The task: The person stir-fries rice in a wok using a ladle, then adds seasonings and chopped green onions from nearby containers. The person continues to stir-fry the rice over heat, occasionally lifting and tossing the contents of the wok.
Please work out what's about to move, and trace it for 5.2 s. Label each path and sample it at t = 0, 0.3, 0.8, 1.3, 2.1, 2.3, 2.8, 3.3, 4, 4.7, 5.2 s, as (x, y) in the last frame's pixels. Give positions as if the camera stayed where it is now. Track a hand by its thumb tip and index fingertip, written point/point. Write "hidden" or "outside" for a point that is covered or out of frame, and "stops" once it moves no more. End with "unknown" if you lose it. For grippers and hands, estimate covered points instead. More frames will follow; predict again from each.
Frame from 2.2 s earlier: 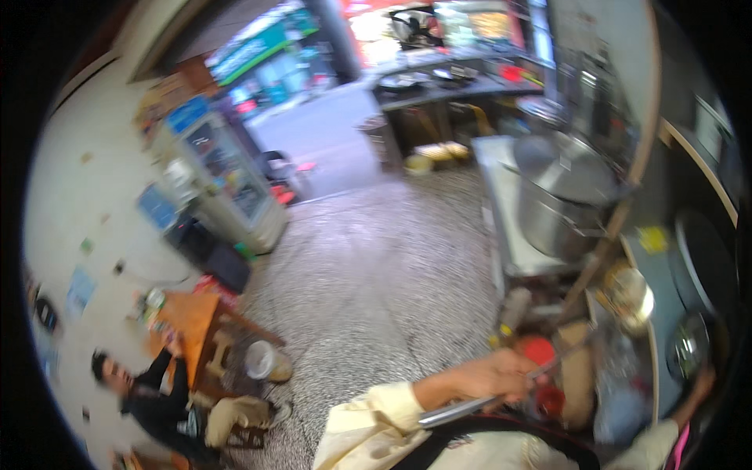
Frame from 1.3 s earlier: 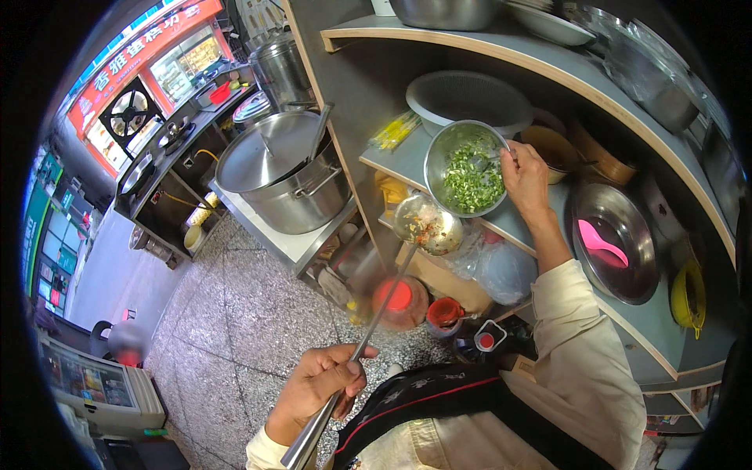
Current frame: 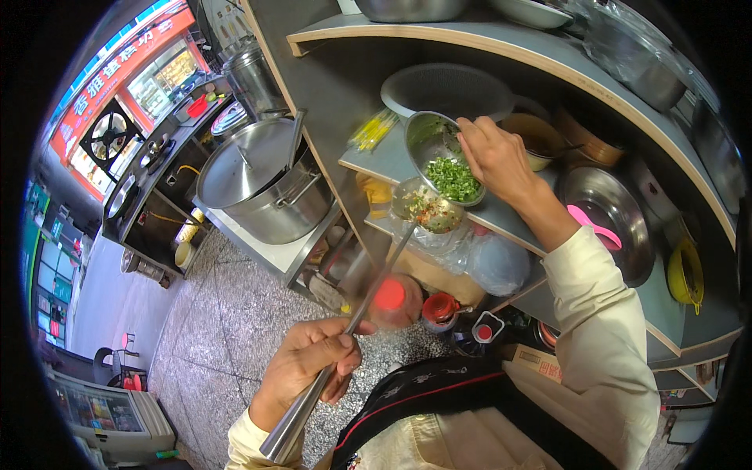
long steel ladle: (369, 300) (373, 296) (376, 289) (380, 284) (375, 281) (369, 281) (372, 285) (371, 287) (409, 273) (593, 354) (675, 342)
small steel bowl of chopped green onions: (445, 159) (448, 157) (455, 153) (463, 153) (480, 155) (482, 156) (474, 160) (489, 169) (495, 166) stops
left hand: (348, 336)/(371, 333) (350, 337)/(373, 332) (350, 334)/(372, 328) (349, 331)/(372, 325) (340, 330)/(366, 324) (335, 331)/(361, 324) (338, 340)/(363, 332) (332, 342)/(357, 335) (315, 348)/(340, 337) (522, 372)/(525, 374) (659, 373)/(649, 369)
right hand: (462, 138)/(461, 123) (466, 137)/(466, 122) (474, 135)/(473, 119) (482, 133)/(484, 123) (524, 142)/(527, 143) (524, 141)/(527, 140) (501, 138)/(504, 134) (529, 160)/(533, 164) (531, 217)/(524, 229) (564, 428)/(569, 422) (684, 368)/(687, 359)

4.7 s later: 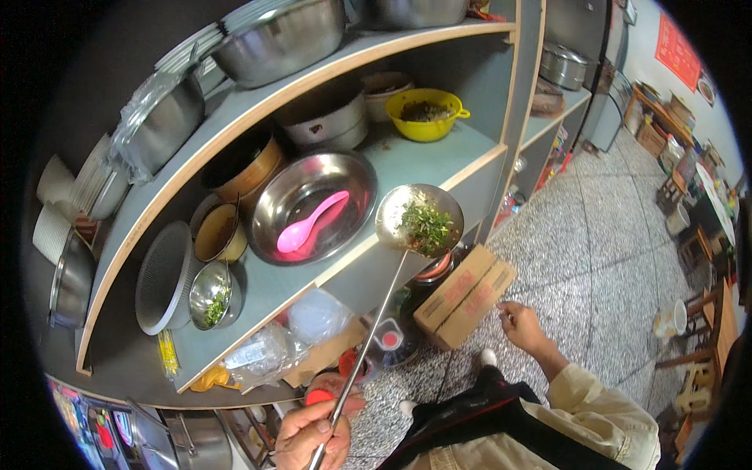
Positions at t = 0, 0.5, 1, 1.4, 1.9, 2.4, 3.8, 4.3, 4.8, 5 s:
long steel ladle: (377, 320) (421, 204) (384, 168) (411, 139) (425, 123) (411, 115) (431, 138) (508, 197) (541, 461) outside
left hand: (319, 420)/(348, 402) (412, 273)/(425, 262) (375, 213)/(391, 213) (425, 175)/(429, 177) (429, 129)/(433, 140) (408, 111)/(421, 116) (429, 104)/(441, 112) (520, 193)/(516, 190) (558, 460)/(546, 440) outside
right hand: (504, 316)/(501, 308) (513, 152)/(506, 144) (409, 103)/(397, 89) (396, 102)/(379, 92) (399, 83)/(391, 73) (429, 47)/(429, 46) (415, 71)/(415, 66) unknown

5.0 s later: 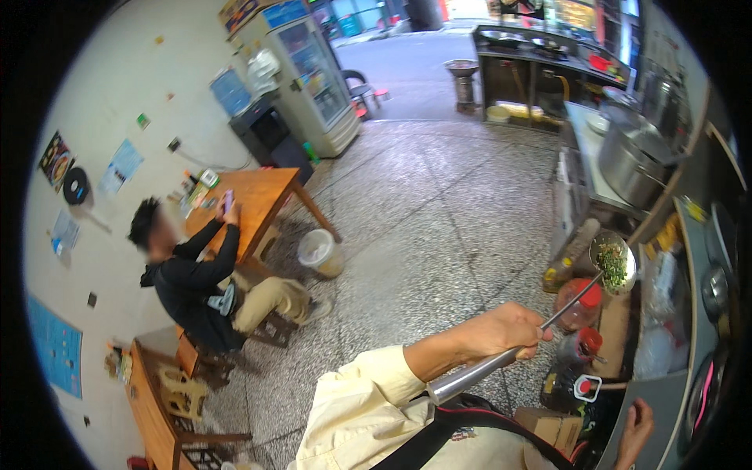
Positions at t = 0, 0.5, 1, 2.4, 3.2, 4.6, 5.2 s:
long steel ladle: (551, 320) (478, 247) (449, 194) (447, 112) (522, 65) (570, 60) (572, 61)
left hand: (540, 334)/(549, 341) (474, 250)/(483, 259) (447, 189)/(458, 190) (450, 102)/(453, 103) (523, 78)/(529, 83) (556, 66)/(555, 71) (548, 69)/(552, 75)
right hand: (635, 408)/(638, 401) (584, 308)/(583, 300) (529, 212)/(525, 207) (470, 104)/(464, 116) (529, 70)/(526, 72) (592, 73)/(589, 70) (586, 76)/(586, 76)

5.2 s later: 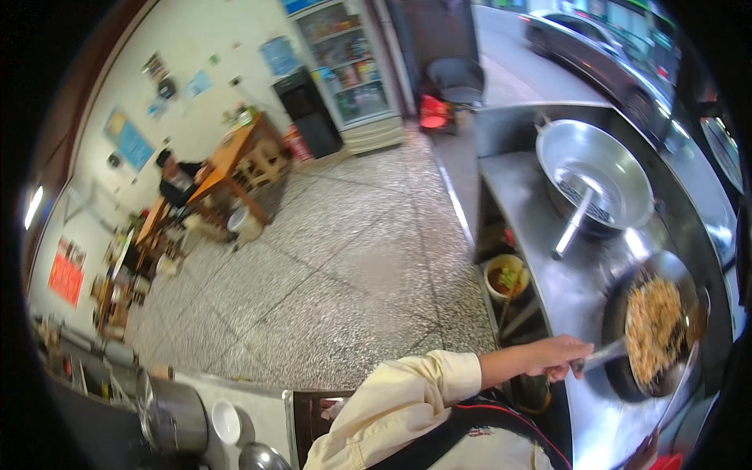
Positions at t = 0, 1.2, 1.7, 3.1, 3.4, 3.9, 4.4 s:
long steel ladle: (681, 383) (659, 356) (653, 376) (620, 382) stops
small pink lighter: hidden hidden hidden outside (515, 411) hidden hidden
left hand: (586, 347)/(586, 359) (529, 354)/(528, 357) (520, 363)/(521, 367) (484, 345)/(485, 343) (486, 348)/(487, 341) (486, 333)/(486, 342) (485, 329)/(486, 337)
right hand: (646, 437)/(651, 432) (631, 432)/(642, 421) (620, 446)/(637, 425) outside (511, 412)/(509, 416) (537, 372)/(539, 374) (544, 368)/(545, 370)

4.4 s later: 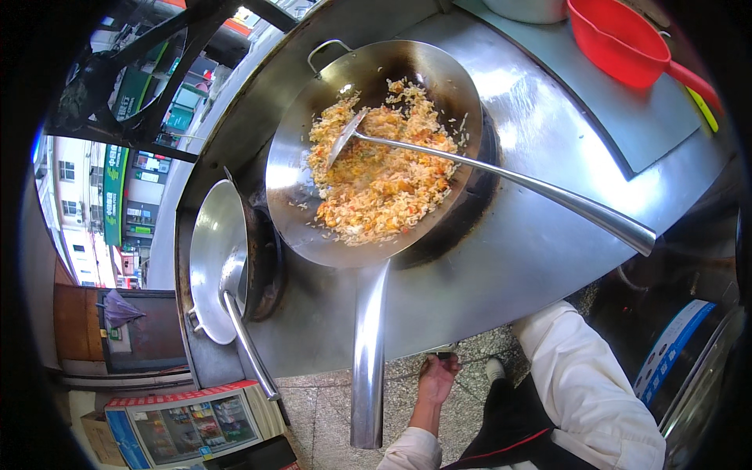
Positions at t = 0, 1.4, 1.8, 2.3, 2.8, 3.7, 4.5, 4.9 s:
long steel ladle: (488, 168) (488, 168) (488, 168) (443, 130) (396, 139) (487, 159) (436, 80) (519, 204)
long-handled wok of fried rice: (374, 154) (374, 154) (374, 154) (374, 154) (374, 154) (374, 154) (352, 169) (339, 170)
small pink lighter: hidden (645, 122) (664, 121) stops
left hand: (429, 355)/(439, 353) (426, 348)/(435, 341) (432, 346)/(441, 339) (446, 332)/(452, 323) (452, 327)/(458, 319) (452, 334)/(467, 332) (404, 297)/(422, 303) (395, 325)/(419, 327)
right hand: (478, 259)/(482, 252) (650, 126)/(650, 110) (637, 218)/(622, 161) (575, 212)/(542, 173) (547, 202)/(514, 162) (696, 215)/(655, 176) (551, 101)/(502, 86) unknown

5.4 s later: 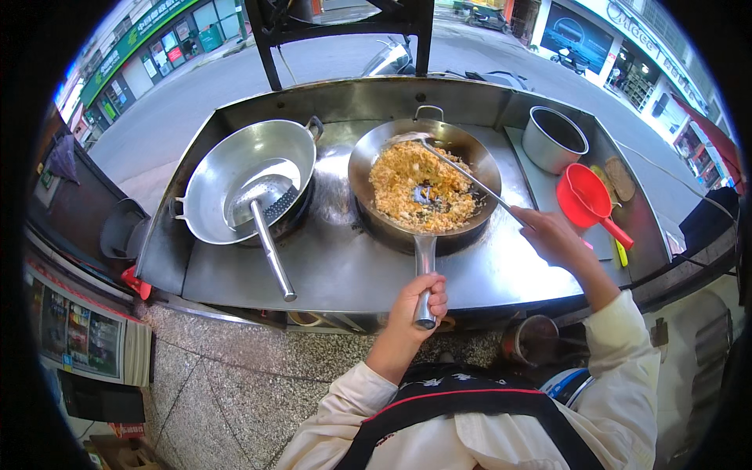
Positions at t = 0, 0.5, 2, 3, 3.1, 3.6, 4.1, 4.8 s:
long steel ladle: (474, 180) (520, 224) (487, 240) (480, 192) (476, 171) (496, 235) (448, 166) (520, 259)
left hand: (433, 274)/(440, 277) (439, 279)/(445, 280) (443, 277)/(448, 279) (440, 277)/(447, 281) (439, 277)/(447, 280) (439, 279)/(446, 283) (437, 280)/(445, 282) (448, 279)/(448, 284)
right hand: (525, 231)/(512, 208) (584, 279)/(573, 257) (536, 266)/(522, 255) (519, 237)/(510, 224) (511, 219)/(503, 204) (574, 270)/(553, 254) (515, 204)/(496, 186) (601, 324)/(584, 295)

